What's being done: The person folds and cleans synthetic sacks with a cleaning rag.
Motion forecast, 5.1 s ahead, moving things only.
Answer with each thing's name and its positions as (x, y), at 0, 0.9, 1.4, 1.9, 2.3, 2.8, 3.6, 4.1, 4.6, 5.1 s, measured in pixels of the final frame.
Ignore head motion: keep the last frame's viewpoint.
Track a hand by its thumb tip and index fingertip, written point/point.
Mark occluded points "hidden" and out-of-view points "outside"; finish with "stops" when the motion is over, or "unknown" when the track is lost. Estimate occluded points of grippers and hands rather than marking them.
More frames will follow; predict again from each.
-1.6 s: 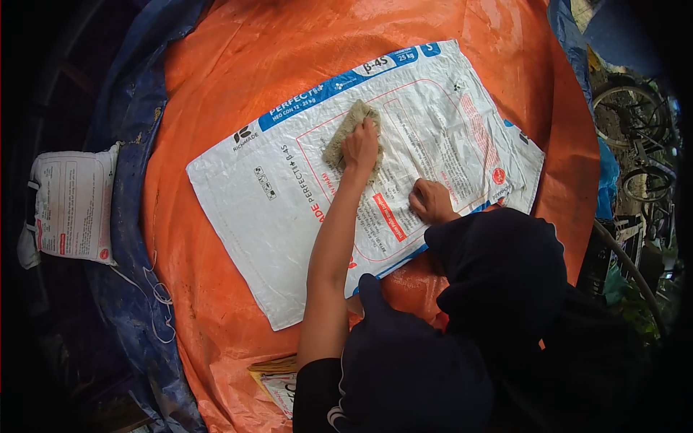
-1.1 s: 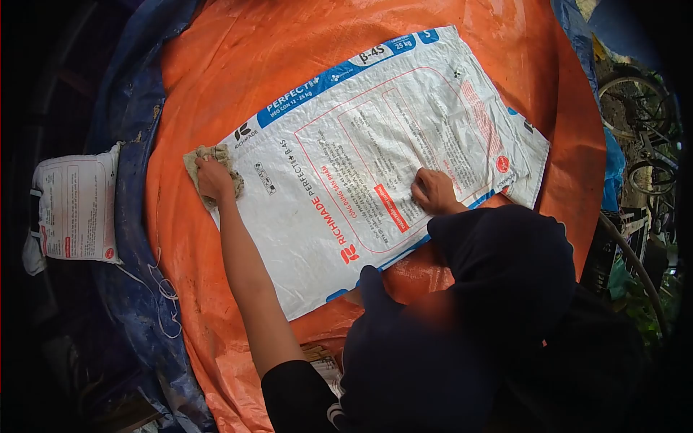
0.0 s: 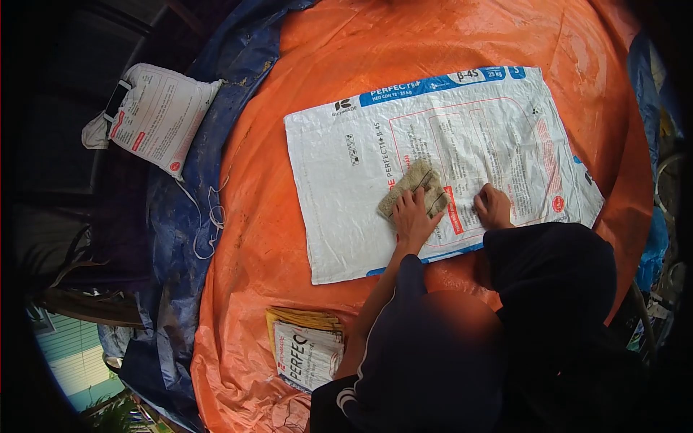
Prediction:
beige cleaning rag: (413, 191) (410, 189) (411, 200) (430, 227) (416, 218) stops
left hand: (438, 213)/(421, 190) (428, 212)/(418, 193) (425, 218)/(418, 204) (434, 230)/(425, 216) (387, 215)/(403, 201) (417, 226)/(404, 213) (418, 222)/(405, 206) (407, 219)/(399, 209) (400, 219)/(394, 210) (395, 219)/(393, 211)
right hand: (479, 197)/(485, 197) (480, 232)/(477, 201) (476, 222)/(467, 205) (469, 239)/(458, 213) (467, 255)/(470, 221) unknown

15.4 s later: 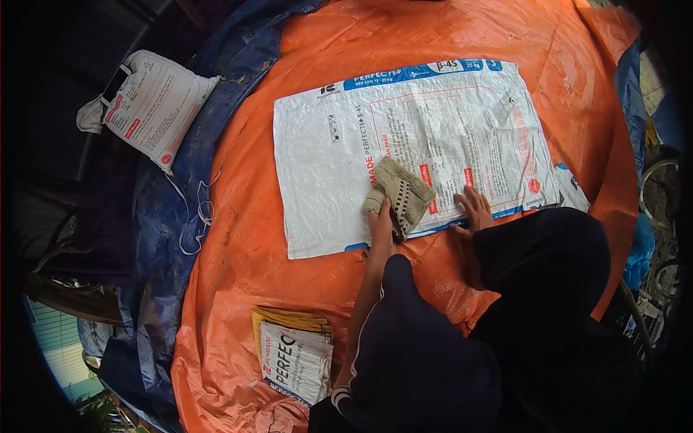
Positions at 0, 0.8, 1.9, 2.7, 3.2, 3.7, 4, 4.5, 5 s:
beige cleaning rag: (401, 195) (400, 195) (401, 195) (400, 195) (401, 195) (401, 196) (401, 196) (399, 201) (421, 183)
left hand: (387, 198)/(384, 190) (386, 198)/(384, 191) (386, 198)/(385, 191) (387, 198)/(384, 190) (387, 198)/(384, 190) (387, 198)/(384, 191) (387, 199)/(383, 192) (390, 203)/(382, 198) (422, 166)/(417, 163)
right hand: (452, 228)/(457, 195) (453, 228)/(457, 195) (452, 227)/(458, 195) (452, 228)/(457, 195) (452, 228)/(457, 195) (452, 228)/(458, 196) (452, 228)/(458, 196) (449, 216)/(456, 184) (464, 192)/(470, 163)

